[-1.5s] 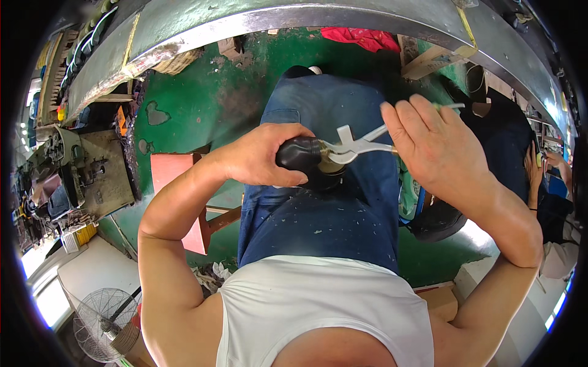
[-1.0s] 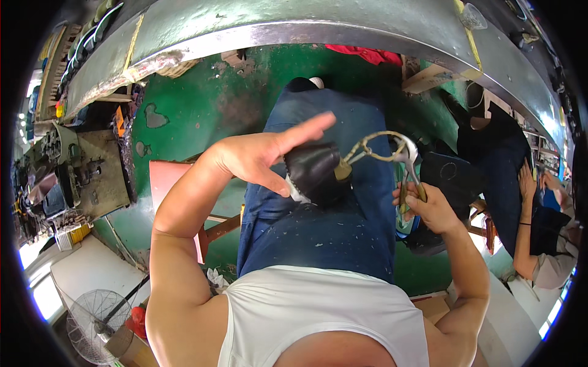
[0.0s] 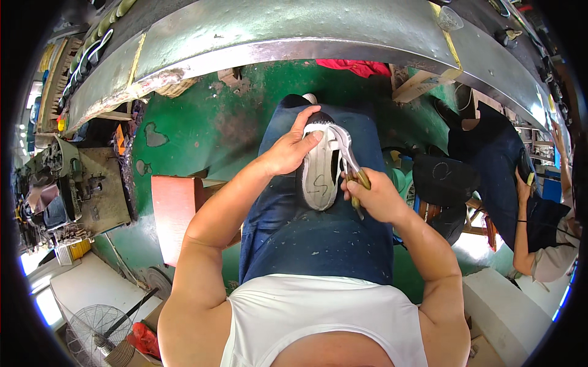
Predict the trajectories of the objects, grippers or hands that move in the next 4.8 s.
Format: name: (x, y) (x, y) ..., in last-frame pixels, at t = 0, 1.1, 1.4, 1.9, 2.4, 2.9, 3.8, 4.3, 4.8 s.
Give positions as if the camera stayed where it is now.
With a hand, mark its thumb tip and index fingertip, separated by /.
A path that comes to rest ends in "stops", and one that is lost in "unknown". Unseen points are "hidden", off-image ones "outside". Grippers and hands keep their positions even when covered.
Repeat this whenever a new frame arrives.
metal lasting pliers: (347, 156) (343, 150) (349, 148) (367, 145) (354, 178) (342, 179) (363, 148) (353, 149) (392, 168)
black leather shoe on a last: (321, 163) (320, 167) (324, 166) (331, 160) (338, 159) (337, 165) (335, 155) (341, 154) (333, 137)
left hand: (319, 133)/(319, 110) (319, 134)/(324, 115) (327, 127)/(329, 112) (315, 157)/(318, 142) (328, 189)/(319, 151) (308, 155)/(327, 153) (332, 157)/(334, 132) (327, 172)/(310, 147) (316, 143)/(307, 110)
right hand: (350, 185)/(345, 182) (349, 173)/(353, 166) (361, 177)/(364, 171) (362, 175)/(368, 176) (370, 198)/(368, 173) (358, 200)/(368, 192) (373, 167)/(379, 166) (356, 169)/(365, 169) (379, 193)/(378, 183)

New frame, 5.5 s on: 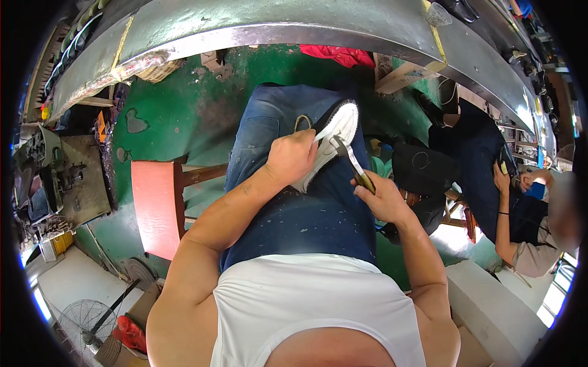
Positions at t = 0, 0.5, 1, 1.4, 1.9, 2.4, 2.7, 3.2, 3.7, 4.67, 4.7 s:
metal lasting pliers: (352, 160) (347, 155) (327, 145) (329, 139) (351, 129) (347, 123) (333, 158) (339, 165) (332, 165) stops
black leather shoe on a last: (326, 145) (332, 146) (312, 145) (319, 136) (321, 138) (314, 137) (317, 138) (317, 141) (316, 139) (323, 143) (324, 143)
left hand: (314, 145)/(314, 131) (322, 147)/(317, 144) (295, 121)/(312, 124) (315, 117)/(312, 113) (323, 118)/(310, 114) (324, 122)/(313, 118) (325, 123)/(317, 117) (328, 127)/(316, 119) (325, 125)/(317, 119) (315, 188)/(297, 130) (315, 190)/(299, 130)
right hand: (359, 187)/(357, 180) (356, 181)/(356, 182) (339, 161)/(348, 163) (328, 160)/(330, 165) (368, 148)/(364, 150) (356, 136)/(366, 150) (350, 171)/(357, 168) (355, 176)/(361, 167) (347, 176)/(356, 169) (337, 179)/(345, 178) (338, 180)/(347, 180)

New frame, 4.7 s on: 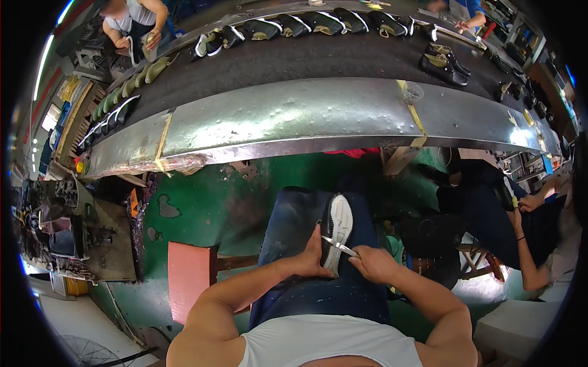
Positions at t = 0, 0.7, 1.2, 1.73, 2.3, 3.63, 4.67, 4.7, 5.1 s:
metal lasting pliers: (342, 248) (394, 206) (420, 65) (412, 71) (409, 74) (325, 18) (317, 245) (320, 242) (328, 248)
black leather shoe on a last: (336, 232) (270, 186) (358, 23) (464, 85) stops
black leather shoe on a last: (351, 20) (351, 20) (351, 20) (358, 24) (316, 37) (327, 43) (305, 230) (307, 233) (322, 235)
black leather shoe on a last: (324, 23) (324, 23) (324, 23) (324, 23) (292, 27) (208, 113) stops
left hand: (333, 273)/(315, 224) (262, 163)/(258, 159) (341, 50)/(336, 36) (367, 24)/(364, 11) (305, 28)/(286, 25) (252, 147)/(243, 128) (290, 213)/(288, 212) (295, 216)/(293, 216) (315, 216)/(310, 218)
right hand: (351, 261)/(359, 260) (395, 226)/(402, 214) (424, 73)/(428, 67) (420, 80)/(423, 72) (418, 83)/(422, 74) (321, 36)/(325, 35) (318, 268)/(318, 261) (320, 269)/(322, 262) (329, 272)/(331, 267)

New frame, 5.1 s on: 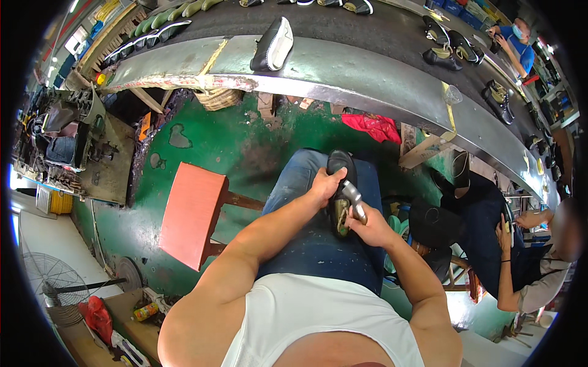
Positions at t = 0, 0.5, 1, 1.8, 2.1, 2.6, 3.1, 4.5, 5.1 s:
metal lasting pliers: (354, 197) (364, 195) (347, 194) (375, 175) (369, 180) (355, 192) (347, 182) (370, 184) (369, 202)
black leather shoe on a last: (341, 191) (351, 201) (334, 190) (344, 193) (336, 199) (327, 197) (328, 199) (342, 197) (343, 198)
left hand: (345, 168)/(336, 172) (352, 175)/(347, 182) (339, 170)/(322, 162) (353, 174)/(341, 141) (336, 178)/(348, 149) (331, 167)/(332, 149) (327, 166)/(332, 152) (347, 181)/(344, 167) (332, 213)/(332, 188)
right hand: (349, 220)/(351, 217) (360, 224)/(363, 226) (339, 217)/(341, 217) (351, 202)/(353, 184) (353, 205)/(353, 192) (356, 214)/(351, 209) (347, 198)/(349, 194) (351, 204)/(363, 198) (372, 219)/(374, 210)

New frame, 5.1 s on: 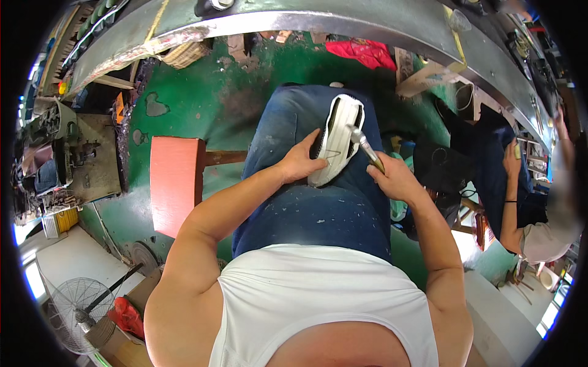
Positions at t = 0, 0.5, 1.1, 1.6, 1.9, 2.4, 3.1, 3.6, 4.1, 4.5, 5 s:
metal lasting pliers: (366, 147) (342, 162) (362, 143) (362, 134) (388, 152) (366, 153) (351, 136) (345, 139) (372, 140) (366, 130) (353, 170)
black leather shoe on a last: (336, 140) (337, 141) (341, 141) (339, 140) (331, 121) (335, 138) (336, 145) (333, 138) (337, 141) stops
left hand: (324, 162)/(321, 132) (313, 131)/(319, 131) (332, 146)/(338, 124) (328, 171)/(319, 132) (306, 143)/(311, 102) (324, 143)/(319, 140) (323, 119)/(338, 132) (330, 119)/(335, 117) (342, 124)/(339, 120) (343, 128)/(337, 124) (345, 135)/(338, 124)
right hand: (371, 167)/(372, 157) (351, 177)/(357, 170) (372, 167)/(378, 165) (366, 152)/(373, 155) (375, 174)/(375, 166) (372, 178)/(370, 169) (367, 154)/(376, 152) (347, 160)/(351, 165) (377, 156)/(376, 166) (373, 145)/(379, 159) (365, 183)/(370, 188)

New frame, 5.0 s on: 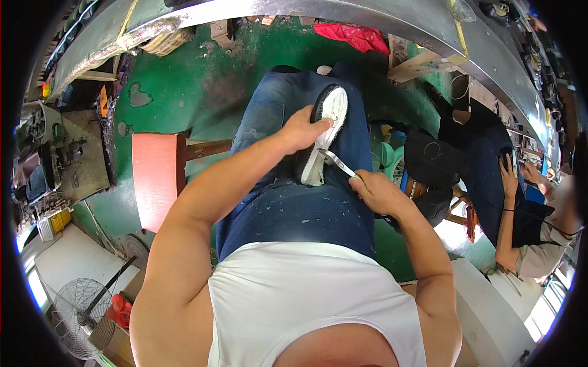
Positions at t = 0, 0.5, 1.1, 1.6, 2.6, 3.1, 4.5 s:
metal lasting pliers: (339, 163) (344, 139) (352, 120) (360, 122) (359, 115) (376, 124) (312, 113)
black leather shoe on a last: (324, 134) (324, 131) (320, 130) outside outside outside hidden
black leather shoe on a last: outside outside outside outside outside (307, 143) (294, 133)
left hand: (331, 125)/(323, 113) (317, 153)/(307, 118) (323, 116)/(311, 105) outside outside (326, 153)/(316, 118) (284, 97)/(287, 79)
right hand: (351, 177)/(358, 182) (353, 165)/(356, 179) (358, 132)/(350, 146) (368, 131)/(352, 143) (366, 124)/(349, 137) (380, 134)/(360, 140) (316, 134)/(319, 126)

